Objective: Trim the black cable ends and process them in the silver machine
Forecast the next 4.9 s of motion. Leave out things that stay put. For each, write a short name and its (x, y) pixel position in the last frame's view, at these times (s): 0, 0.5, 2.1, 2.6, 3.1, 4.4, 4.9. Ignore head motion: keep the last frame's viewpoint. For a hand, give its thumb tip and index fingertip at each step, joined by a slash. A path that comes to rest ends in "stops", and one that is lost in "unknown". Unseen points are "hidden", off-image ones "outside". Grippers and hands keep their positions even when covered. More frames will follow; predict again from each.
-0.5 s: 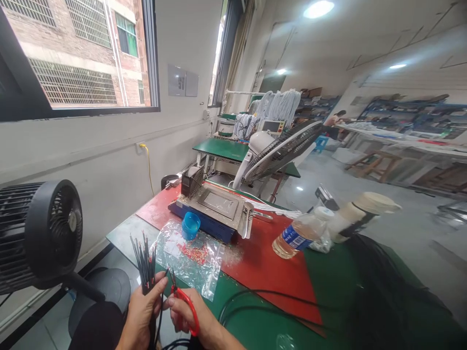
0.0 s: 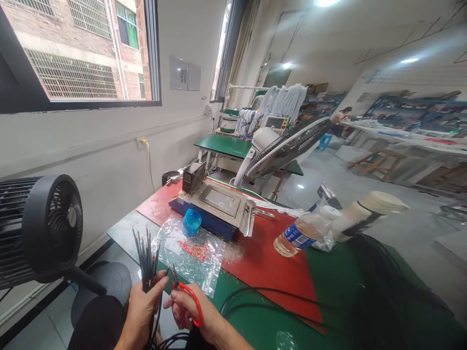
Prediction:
red-handled scissors: (186, 296) (188, 293) (395, 303) (195, 277) (198, 283) (194, 292) (200, 275)
bundle of black cables: (149, 277) (150, 280) (153, 281) (158, 284) (163, 286) (159, 275) (169, 277)
left hand: (169, 277)/(165, 272) (170, 276)/(169, 273) (163, 273)/(165, 266) (177, 287)/(174, 285) (181, 284)/(180, 289) (176, 271)/(174, 278) (188, 281)/(185, 278)
right hand: (172, 291)/(163, 309) (171, 291)/(171, 299) (374, 283)/(375, 292) (181, 279)/(179, 281) (182, 282)/(185, 289) (182, 287)/(199, 298) (189, 268)/(190, 286)

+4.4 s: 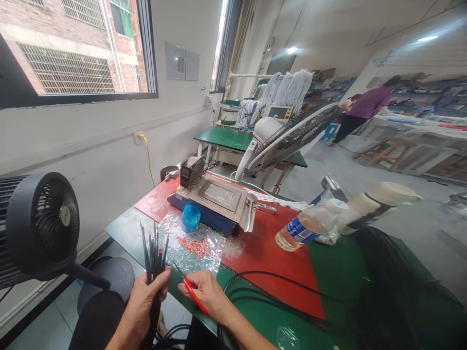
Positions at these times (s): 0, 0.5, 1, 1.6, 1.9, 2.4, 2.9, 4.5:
red-handled scissors: (191, 290) (198, 272) (198, 277) (197, 276) (196, 277) (197, 277) (196, 279) (178, 301)
bundle of black cables: (155, 273) (166, 275) (164, 277) (164, 276) (164, 277) (164, 277) (164, 278) (161, 280)
left hand: (173, 270)/(171, 276) (184, 279)/(183, 275) (182, 280)/(179, 275) (183, 276)/(179, 273) (181, 276)/(178, 274) (181, 276)/(179, 274) (182, 279)/(179, 276) (177, 277)/(174, 272)
right hand: (179, 284)/(197, 295) (186, 266)/(187, 283) (185, 269)/(188, 286) (185, 271)/(187, 288) (184, 275)/(186, 290) (184, 274)/(187, 289) (185, 268)/(188, 291) (180, 301)/(171, 292)

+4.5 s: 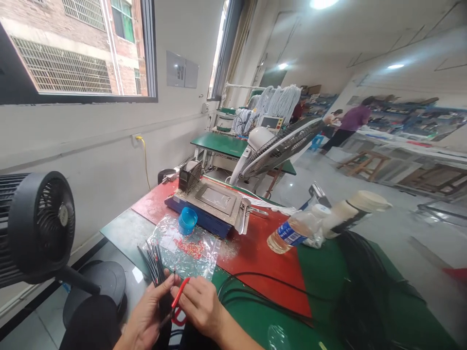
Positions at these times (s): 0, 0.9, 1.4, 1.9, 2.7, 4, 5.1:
red-handled scissors: (177, 300) (208, 228) (198, 221) (212, 210) (225, 192) stops
bundle of black cables: (159, 280) (143, 262) (154, 254) (155, 252) stops
single black cable: (175, 282) (175, 271) (176, 257) (184, 254) (190, 254) stops
left hand: (175, 277)/(172, 272) (155, 252)/(158, 256) (164, 250)/(166, 255) unknown
right hand: (179, 300)/(170, 292) (199, 224)/(197, 223) (193, 215)/(193, 219) (205, 205)/(204, 207) (220, 192)/(221, 195) stops

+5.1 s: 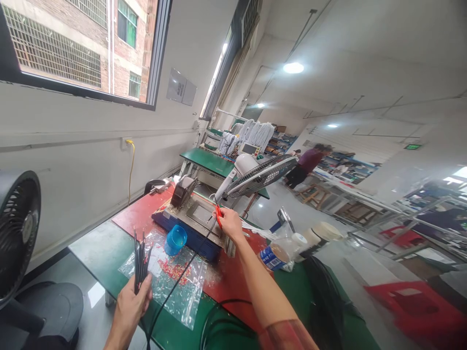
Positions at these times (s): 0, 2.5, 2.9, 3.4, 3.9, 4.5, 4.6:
red-handled scissors: (218, 213) (181, 320) stops
bundle of black cables: (140, 275) (136, 302) (138, 303) (138, 304) (139, 304) stops
single black cable: (179, 279) (150, 324) (152, 326) hidden hidden hidden hidden
left hand: (152, 273)/(149, 294) (161, 296)/(152, 290) (163, 297)/(157, 293) (162, 297)/(155, 292) (163, 300)/(157, 295) (162, 303)/(155, 298) (165, 303)/(157, 298)
right hand: (215, 212)/(214, 216) (171, 329)/(166, 341) (175, 330)/(168, 343) (173, 331)/(167, 346) (175, 326)/(166, 341) (168, 322)/(167, 327) (166, 324)/(166, 327)

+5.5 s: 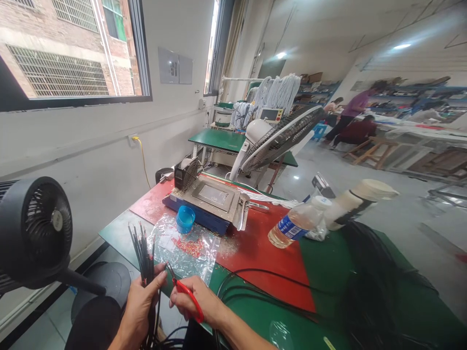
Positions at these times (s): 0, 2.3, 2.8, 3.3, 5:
red-handled scissors: (185, 292) hidden outside (217, 308) (174, 305)
bundle of black cables: (148, 274) hidden hidden (132, 282) (150, 284)
single black cable: hidden hidden (333, 324) (174, 309) hidden

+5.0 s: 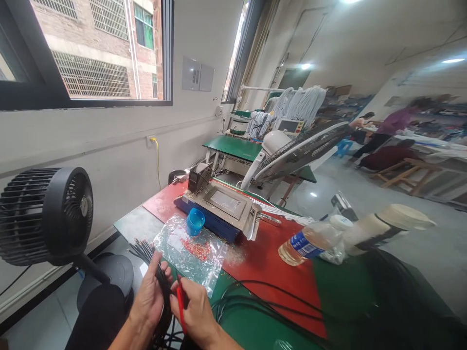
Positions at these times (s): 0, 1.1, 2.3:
red-handled scissors: (180, 300) (187, 280) (189, 284)
bundle of black cables: (160, 276) (152, 263) (157, 263)
left hand: (161, 253)/(163, 257) (168, 253)/(169, 256) (175, 256)/(171, 269)
right hand: (175, 297)/(173, 297) (178, 282)/(183, 284) (185, 283)/(197, 291)

